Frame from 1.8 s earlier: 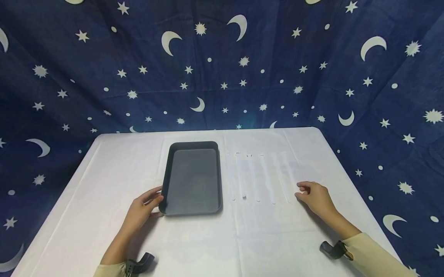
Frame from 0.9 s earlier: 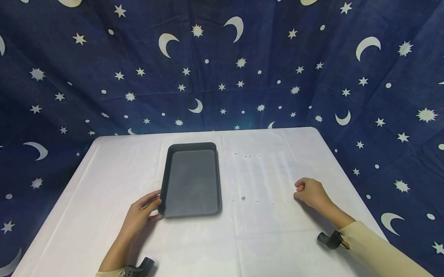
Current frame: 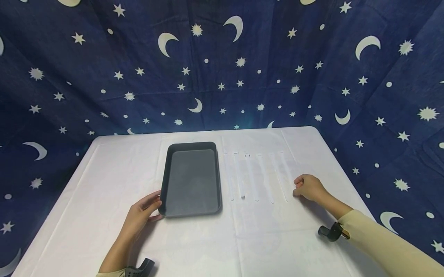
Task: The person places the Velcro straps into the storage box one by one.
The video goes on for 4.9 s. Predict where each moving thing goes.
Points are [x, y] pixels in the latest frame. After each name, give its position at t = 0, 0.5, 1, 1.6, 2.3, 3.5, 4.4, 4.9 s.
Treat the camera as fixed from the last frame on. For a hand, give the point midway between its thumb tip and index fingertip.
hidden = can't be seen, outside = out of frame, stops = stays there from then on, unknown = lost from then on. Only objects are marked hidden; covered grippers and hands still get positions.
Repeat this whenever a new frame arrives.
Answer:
white Velcro strap: [291, 175] [291, 175] [291, 175] [290, 175] [290, 174] [291, 170] [292, 166] [295, 163]
right hand: [299, 191] [299, 189] [299, 188] [298, 187] [297, 187] [297, 181] [301, 176] [304, 173]

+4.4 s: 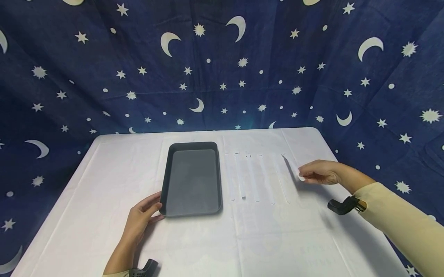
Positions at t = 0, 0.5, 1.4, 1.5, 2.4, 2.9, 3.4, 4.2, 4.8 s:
white Velcro strap: [293, 166] [296, 164] [286, 171] [286, 171] [274, 172] [267, 170] [260, 166] [245, 175] [237, 176]
right hand: [302, 176] [305, 174] [294, 181] [293, 181] [280, 186] [272, 183] [264, 179] [249, 184] [240, 185]

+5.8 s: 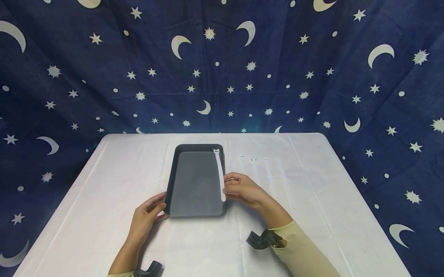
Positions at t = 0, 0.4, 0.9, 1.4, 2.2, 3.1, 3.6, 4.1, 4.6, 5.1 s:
white Velcro strap: [221, 175] [214, 175] [204, 177] [195, 179] [188, 183] [182, 185] [179, 183] stops
right hand: [224, 188] [217, 189] [207, 191] [197, 192] [190, 194] [184, 197] [179, 197] [178, 195] [179, 194] [180, 197]

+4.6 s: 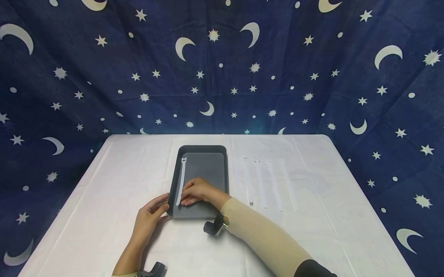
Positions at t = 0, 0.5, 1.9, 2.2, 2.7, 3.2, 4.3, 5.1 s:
right hand: [182, 195] [183, 198] [295, 184] [300, 193] [300, 198] [300, 199] [297, 197] [295, 192]

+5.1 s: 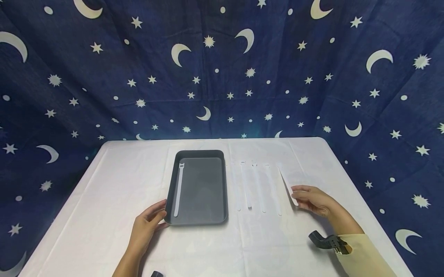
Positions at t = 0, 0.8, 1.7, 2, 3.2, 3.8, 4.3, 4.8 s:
white Velcro strap: [288, 185] [290, 184] [281, 175] [277, 174] [243, 172] [223, 173] [207, 176] [196, 179]
right hand: [292, 195] [293, 192] [288, 186] [283, 186] [248, 185] [227, 186] [211, 188] [199, 191]

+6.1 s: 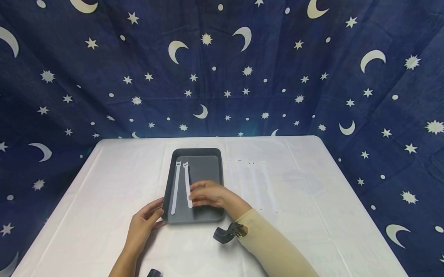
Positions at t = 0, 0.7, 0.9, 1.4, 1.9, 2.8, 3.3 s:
right hand: [190, 196] [186, 198] [186, 199] [184, 202] [182, 204] stops

